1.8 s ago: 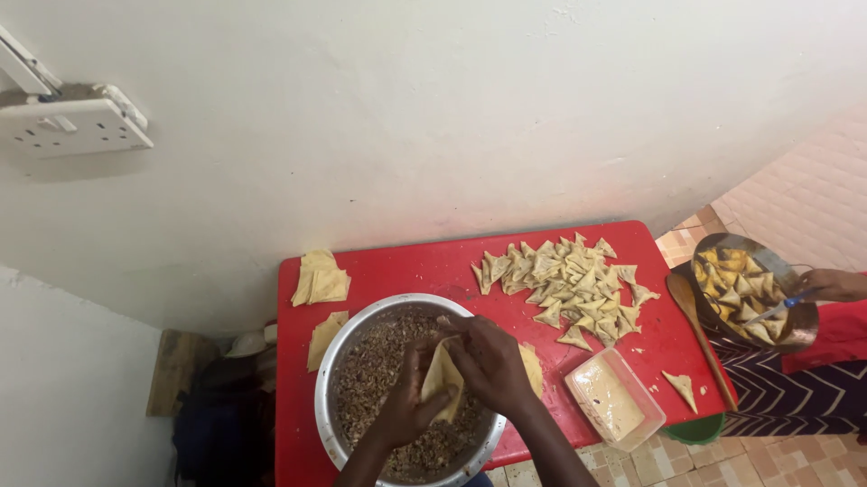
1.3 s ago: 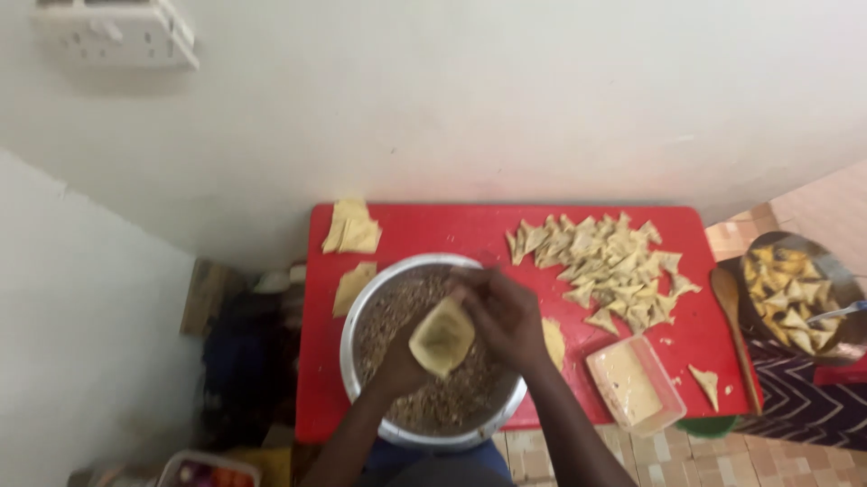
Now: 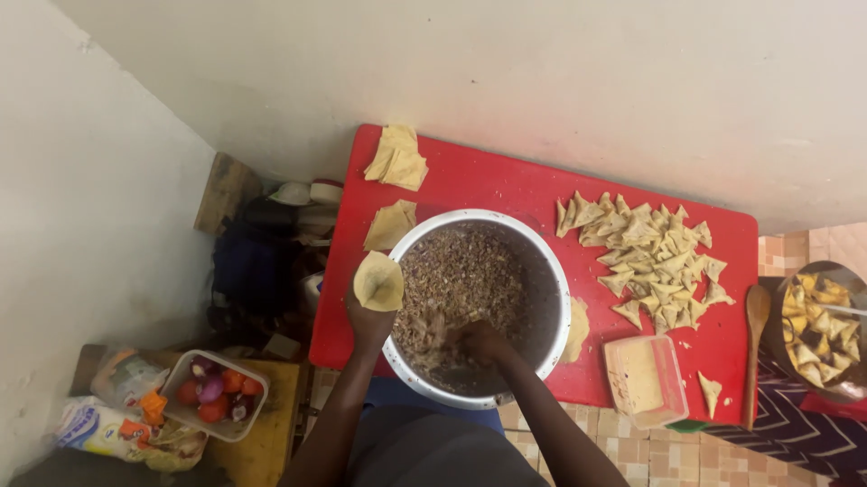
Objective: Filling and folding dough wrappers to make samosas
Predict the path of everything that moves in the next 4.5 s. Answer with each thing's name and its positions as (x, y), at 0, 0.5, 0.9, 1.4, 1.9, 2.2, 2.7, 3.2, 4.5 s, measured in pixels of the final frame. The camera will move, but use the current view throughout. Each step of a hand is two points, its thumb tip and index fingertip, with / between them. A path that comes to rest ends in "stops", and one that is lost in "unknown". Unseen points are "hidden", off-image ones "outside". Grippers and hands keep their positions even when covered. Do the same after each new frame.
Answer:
pale dough samosa wrapper: (378, 283) (387, 278) (401, 265) (401, 263) (430, 272) (442, 281) (475, 300) (475, 305) (516, 311)
small metal spoon: (444, 334) (435, 338) (505, 283) (460, 329) (472, 347) (497, 347) (544, 275) (486, 340) (486, 340)
left hand: (405, 301)/(373, 271) (410, 286)/(383, 260) (417, 275)/(395, 250) (396, 270)/(390, 252) (436, 287)/(430, 258) (440, 304)/(440, 268) (480, 333)/(476, 271) (483, 343)/(484, 297) (539, 334)/(545, 327)
right hand: (463, 342)/(456, 345) (445, 335)/(437, 330) (521, 299)/(517, 296) (500, 332)/(496, 330) (479, 353)/(479, 344) (520, 355)/(508, 351) (552, 304)/(551, 304) (513, 295)/(515, 303) (543, 325)/(544, 307)

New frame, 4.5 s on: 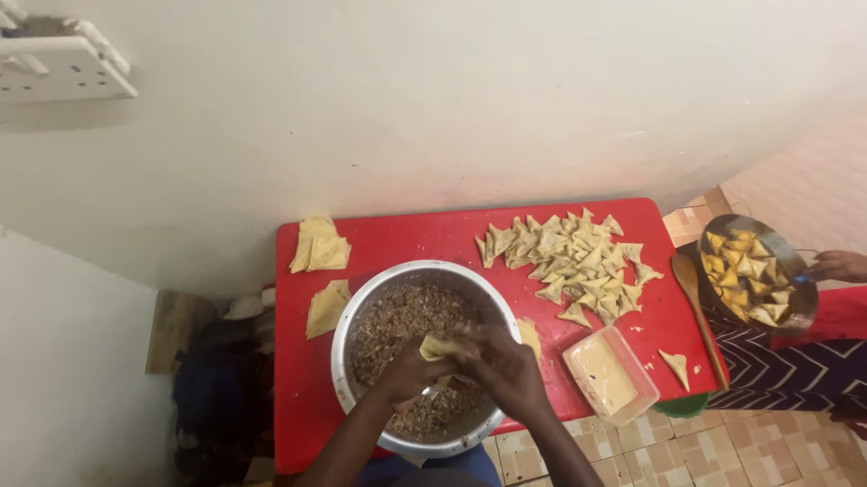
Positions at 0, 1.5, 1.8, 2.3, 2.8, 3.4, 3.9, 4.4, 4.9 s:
pale dough samosa wrapper: (442, 349) (506, 361) (531, 374) (494, 336) (550, 355) (523, 272) stops
pale dough samosa wrapper: hidden hidden hidden hidden hidden (528, 340) (527, 337) (515, 330) (487, 344)
left hand: (467, 364)/(472, 355) (522, 362)/(523, 345) (540, 378)/(542, 353) (495, 331)/(492, 323) (566, 358)/(550, 349) (559, 303)/(551, 289) (495, 341)/(492, 329) (500, 325)/(502, 304) (478, 346)/(478, 324)
right hand: (460, 354)/(460, 338) (605, 411)/(622, 414) (621, 379)/(630, 345) (505, 364)/(516, 362) (568, 379)/(584, 363) (514, 372)/(521, 354) (533, 371)/(531, 348) (541, 342)/(548, 322) (496, 354)/(500, 336)

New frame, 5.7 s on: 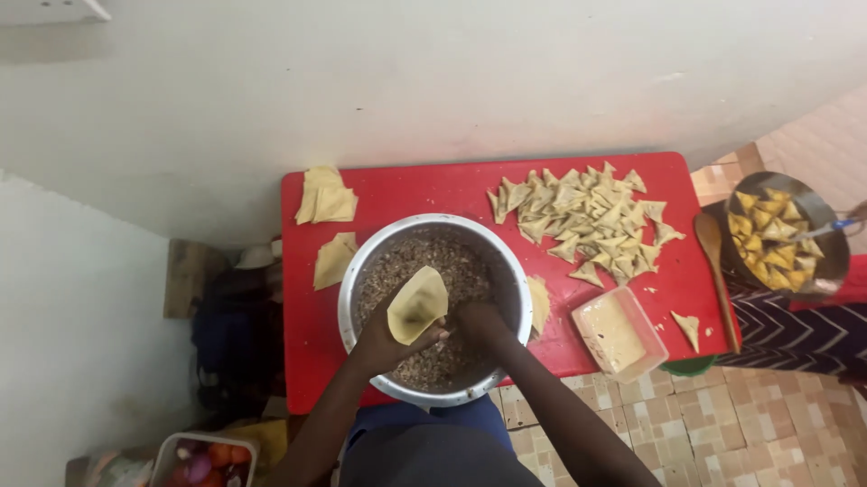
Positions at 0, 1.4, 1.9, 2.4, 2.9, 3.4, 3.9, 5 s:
pale dough samosa wrapper: (417, 306) (420, 318) (431, 319) (433, 301) (454, 304) (532, 321) (505, 305) (516, 308)
small metal spoon: hidden (449, 310) (456, 333) stops
left hand: (449, 355)/(429, 293) (435, 342)/(426, 290) (448, 352)/(446, 312) (459, 327)/(455, 299) (472, 323)/(475, 310) (530, 293)/(549, 283) (508, 305)/(504, 294) (513, 321)/(516, 289)
right hand: (463, 324)/(469, 328) (475, 329)/(474, 334) (435, 300)/(439, 282) (464, 338)/(449, 296) (467, 311)/(481, 286) (539, 324)/(548, 303) (608, 384)/(614, 361) (535, 312)/(535, 295)

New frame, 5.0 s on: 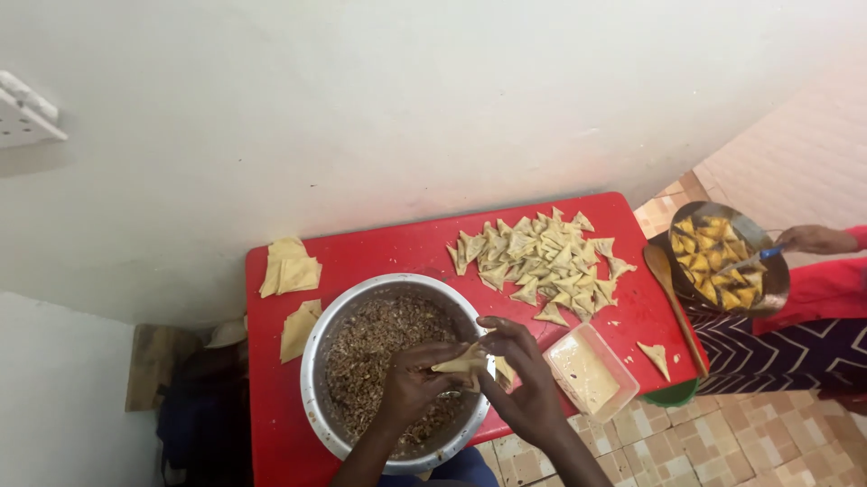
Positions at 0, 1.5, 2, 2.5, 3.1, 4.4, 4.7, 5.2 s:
pale dough samosa wrapper: (465, 363) (534, 285) hidden hidden hidden hidden hidden hidden
pale dough samosa wrapper: hidden (500, 352) (495, 339) (514, 332) (456, 349) (330, 378) (342, 371) (390, 367)
small metal spoon: (412, 394) (412, 394) (412, 394) (412, 394) (412, 394) (404, 401) (418, 418) (408, 363)
left hand: (466, 376)/(466, 343) (545, 305)/(539, 287) (480, 349)/(478, 339) (487, 383)/(488, 366) (441, 354)/(435, 334) (344, 412)/(324, 353) (348, 400)/(334, 347) (405, 393)/(393, 338)
right hand: (478, 365)/(476, 349) (500, 374)/(501, 350) (495, 371)/(494, 331) (529, 325)/(527, 316) (463, 347)/(463, 328) (418, 406)/(419, 404) (439, 409)/(437, 411) (432, 372)/(442, 374)

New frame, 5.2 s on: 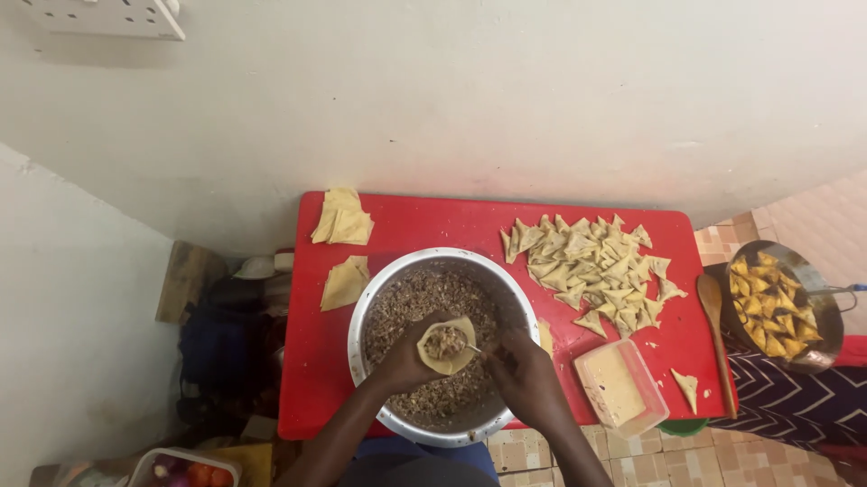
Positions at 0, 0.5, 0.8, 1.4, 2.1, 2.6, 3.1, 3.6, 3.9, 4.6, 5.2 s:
pale dough samosa wrapper: (447, 345) (410, 342) (432, 340) (446, 337) (522, 364) (517, 368) (505, 367) (547, 362) (531, 361) (530, 369) (528, 352)
left hand: (457, 374)/(454, 318) (421, 373)/(402, 314) (453, 371)/(427, 338) (465, 363)/(466, 352) (531, 406)/(538, 371) (534, 403)/(546, 371) (516, 392)/(521, 378) (548, 361)/(553, 353) (533, 363)/(533, 350) (533, 378)/(536, 354) (519, 335)/(514, 314)
right hand: (490, 360)/(501, 365) (492, 362)/(492, 365) (458, 324)/(465, 303) (467, 366)/(452, 316) (537, 355)/(559, 314) (533, 369)/(537, 340) (509, 382)/(510, 353) (560, 376)/(569, 361) (613, 438)/(617, 416) (623, 392)/(639, 390) (534, 376)/(556, 356)

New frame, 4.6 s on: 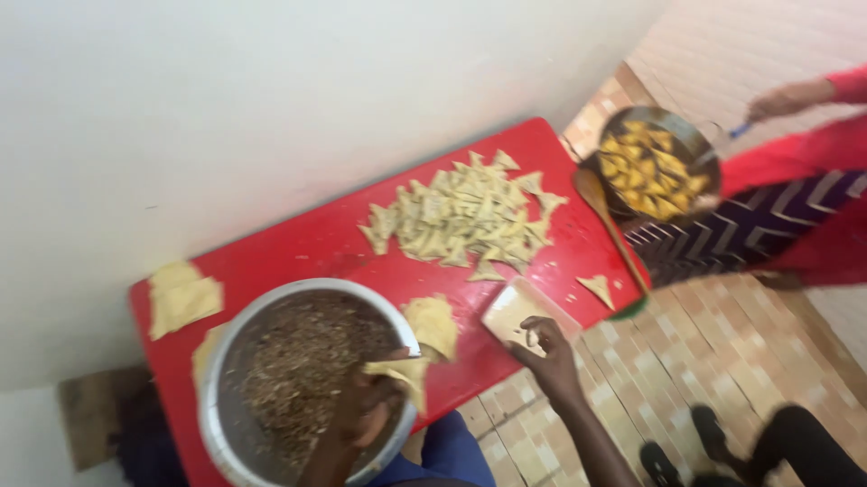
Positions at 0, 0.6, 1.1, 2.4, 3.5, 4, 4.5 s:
pale dough samosa wrapper: (402, 375) (364, 378) (456, 301) hidden hidden hidden hidden
pale dough samosa wrapper: hidden hidden (437, 337) (377, 361) (273, 423) (239, 435) (232, 439)
small metal spoon: hidden hidden hidden hidden (310, 430) (367, 385) (356, 401)
left hand: (406, 383)/(409, 352) (358, 359)/(356, 334) (468, 308)/(459, 302) (379, 377)/(381, 339) (292, 453)/(263, 397) (256, 471)/(216, 415) (247, 477)/(215, 426)
right hand: (509, 345)/(523, 336) (361, 411)/(379, 378) (489, 377)/(501, 346) (386, 349)/(390, 330) (277, 365)/(274, 356) (394, 375)/(401, 372) (387, 407)/(385, 392)

